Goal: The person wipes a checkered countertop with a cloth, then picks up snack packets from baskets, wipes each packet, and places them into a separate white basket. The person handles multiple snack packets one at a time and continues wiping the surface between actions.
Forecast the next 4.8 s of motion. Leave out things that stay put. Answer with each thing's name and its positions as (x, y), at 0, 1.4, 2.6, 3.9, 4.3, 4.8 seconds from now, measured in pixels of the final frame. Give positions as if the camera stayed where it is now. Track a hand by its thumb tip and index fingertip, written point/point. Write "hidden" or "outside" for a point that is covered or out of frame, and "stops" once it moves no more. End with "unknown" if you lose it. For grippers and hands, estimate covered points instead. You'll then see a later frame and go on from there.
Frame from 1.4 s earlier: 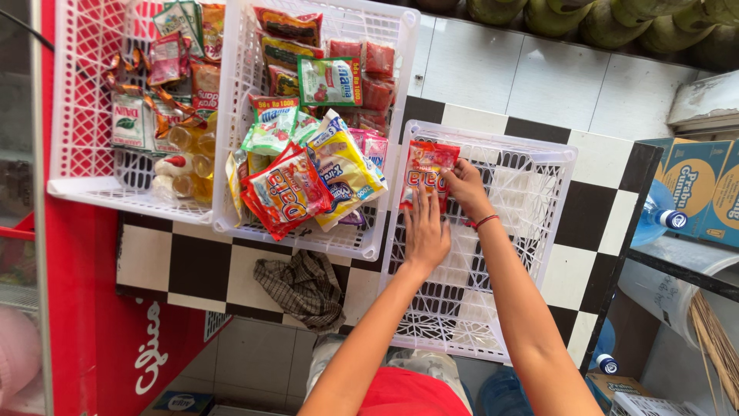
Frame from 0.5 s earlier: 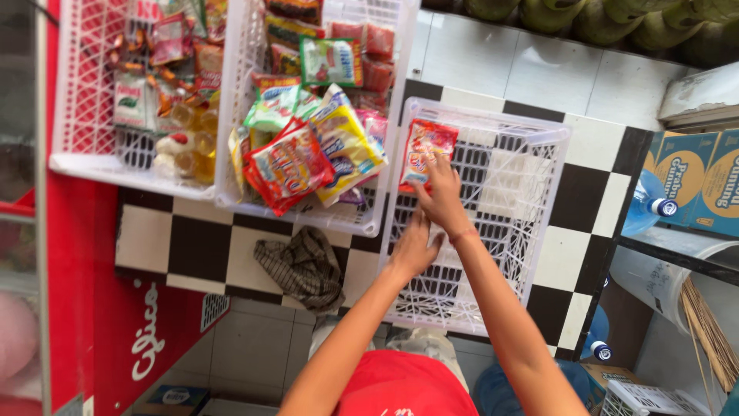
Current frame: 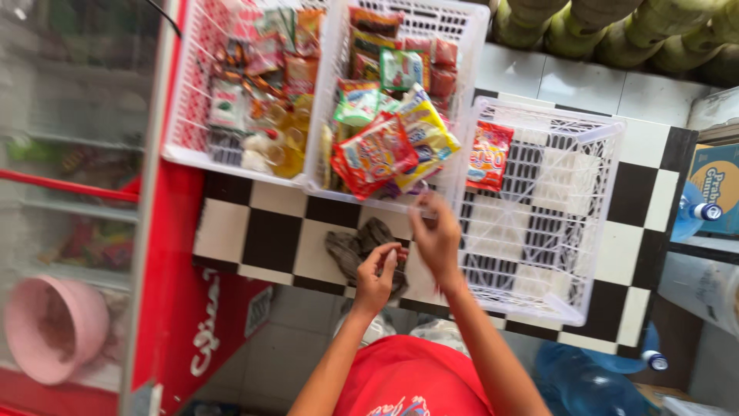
dark checked cloth: (360, 252) (382, 244) (389, 270) (480, 273) (472, 277) (451, 273)
red Daia packet: (376, 154) (300, 259) (385, 236) (456, 299) (456, 273) (437, 312)
left hand: (395, 254)/(401, 246) (278, 261)/(303, 262) (340, 266)/(388, 247) (445, 321)/(467, 282) (441, 328)/(463, 282) (432, 356)/(435, 288)
right hand: (412, 210)/(423, 202) (347, 261)/(359, 229) (392, 307)/(397, 279) (483, 303)/(497, 271) (474, 302)/(477, 273) (457, 302)/(449, 277)

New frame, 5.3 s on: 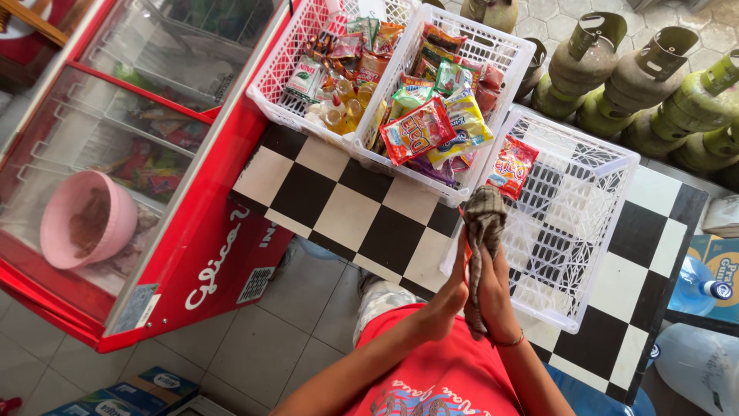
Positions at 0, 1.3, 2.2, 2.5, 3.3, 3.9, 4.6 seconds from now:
dark checked cloth: (484, 231) (541, 255) (470, 244) (484, 249) (454, 264) (482, 266) (462, 274)
red Daia packet: (464, 237) (455, 238) (463, 211) (468, 228) (468, 208) (473, 231) (454, 254)
left hand: (453, 278)/(458, 223) (437, 231)/(460, 225) (449, 230)/(487, 220) (465, 249)/(498, 238) (449, 228)/(488, 222) (452, 236)/(466, 220) (465, 234)/(470, 222)
right hand: (480, 254)/(478, 232) (585, 270)/(555, 240) (480, 261)/(502, 223) (492, 254)/(517, 218) (463, 278)/(486, 242) (500, 254)/(503, 232) (475, 270)/(488, 239)

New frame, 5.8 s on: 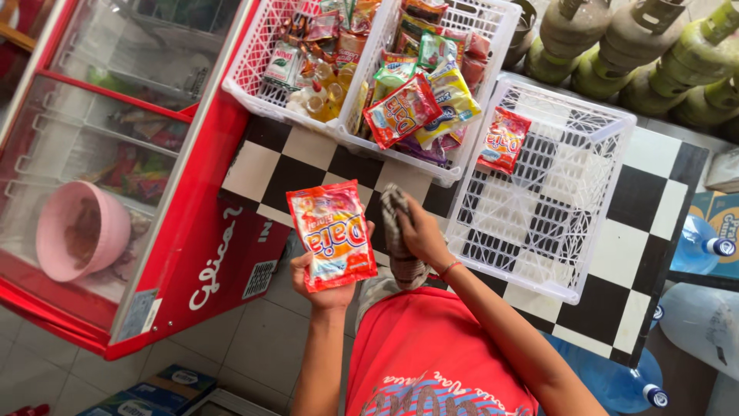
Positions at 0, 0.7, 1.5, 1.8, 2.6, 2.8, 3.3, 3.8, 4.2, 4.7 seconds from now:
red Daia packet: (331, 235) (447, 208) (516, 157) (496, 139) stops
red Daia packet: (402, 111) (402, 111) (402, 111) (402, 111) (402, 111) (402, 111) (393, 122) (435, 120) (371, 223) (322, 211)
left hand: (312, 256)/(333, 209) (440, 222)/(441, 205) (488, 196)/(485, 182) (495, 165)/(496, 150) (481, 172)/(485, 164) (439, 182)/(445, 176) (377, 209)/(383, 200) (364, 225)/(366, 215) (364, 218)/(371, 209) (306, 198)/(322, 190)
right hand: (399, 210)/(400, 192) (471, 237)/(463, 225) (524, 183)/(526, 178) (501, 164)/(501, 162) (502, 172)/(507, 167) (467, 139)/(471, 134) (426, 120)/(431, 121) (461, 127)/(461, 127) (409, 187)/(403, 185) (389, 252)/(389, 227)

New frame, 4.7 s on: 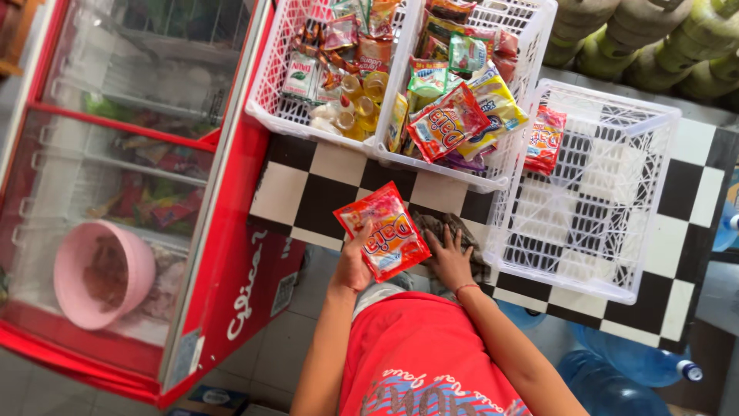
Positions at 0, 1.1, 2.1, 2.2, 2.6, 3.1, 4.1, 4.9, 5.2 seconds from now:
dark checked cloth: (450, 240) (401, 217) (441, 217) (431, 231) (452, 271) (522, 226) (437, 224) (436, 219) (431, 253)
red Daia packet: (382, 231) (404, 178) (423, 185) (416, 194) (454, 208) (448, 214) (410, 230) (408, 229) (415, 228)
left hand: (367, 221)/(378, 209) (380, 200)/(412, 191) (387, 204)/(436, 181) (387, 213)/(432, 178) (454, 242)/(467, 206) (436, 221)/(452, 196) (399, 238)/(398, 208) (403, 248)/(397, 220) (400, 250)/(398, 221)
right hand: (430, 255)/(427, 229) (410, 238)/(414, 203) (428, 245)/(431, 219) (419, 252)/(429, 220) (468, 224)/(462, 211) (544, 220)/(540, 205) (425, 237)/(439, 222) (421, 233)/(422, 212) (418, 266)/(412, 248)

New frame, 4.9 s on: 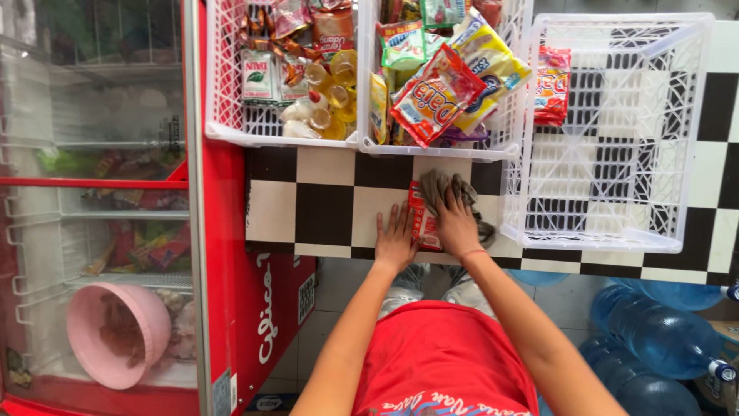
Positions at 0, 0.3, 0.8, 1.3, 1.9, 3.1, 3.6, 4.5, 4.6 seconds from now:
dark checked cloth: (453, 202) (454, 239) (440, 227) (441, 210) (485, 235) (469, 198) (461, 204) (478, 188) (466, 192)
red Daia packet: (424, 216) (431, 213) (430, 202) (420, 218) (439, 226) (438, 226) (439, 213) (465, 221) (487, 212)
left hand: (421, 238)/(410, 208) (419, 240)/(411, 209) (422, 242)/(410, 210) (420, 240)/(409, 210) (437, 248)/(440, 233) (435, 219)/(454, 203) (451, 224)/(449, 190) (476, 239)/(464, 196) (488, 249)/(482, 204)
right hand: (440, 219)/(437, 197) (442, 256)/(432, 238) (432, 247)/(424, 225) (429, 232)/(424, 211) (482, 247)/(480, 234) (454, 225)/(461, 198) (452, 227)/(448, 207) (479, 222)/(477, 195) (490, 210)/(478, 189)

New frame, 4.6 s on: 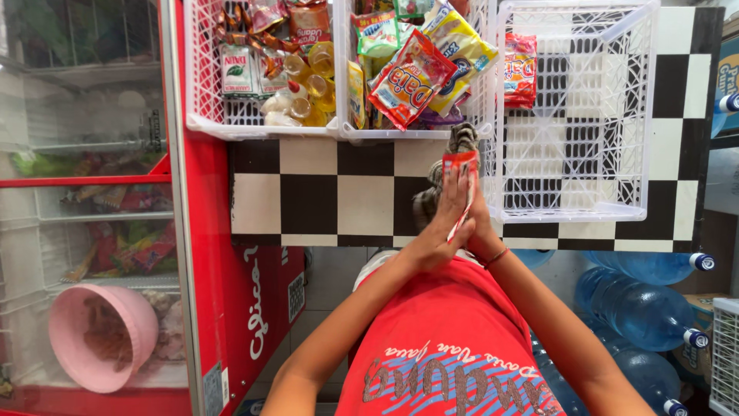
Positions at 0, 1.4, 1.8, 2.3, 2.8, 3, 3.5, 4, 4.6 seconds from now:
dark checked cloth: (445, 173) (449, 159) (427, 174) (442, 217) (422, 190) (412, 192) (413, 186) (422, 174) (444, 196)
red Daia packet: (462, 185) (415, 180) (413, 191) (405, 199) (390, 160) (407, 158) (401, 159) (397, 204) (384, 187)
left hand: (465, 220)/(457, 177) (408, 202)/(429, 168) (417, 194)/(425, 164) (402, 181)/(399, 171) (390, 180)/(375, 161) (376, 180)/(408, 162) (385, 179)/(409, 166) (393, 194)/(408, 174) (342, 173)/(368, 162)
right hand: (468, 188)/(456, 170) (428, 193)/(443, 156) (427, 209)/(425, 177) (432, 202)/(425, 184) (418, 218)/(417, 192) (405, 226)/(404, 190) (409, 217)/(407, 185) (416, 210)/(415, 175) (438, 210)/(437, 192)

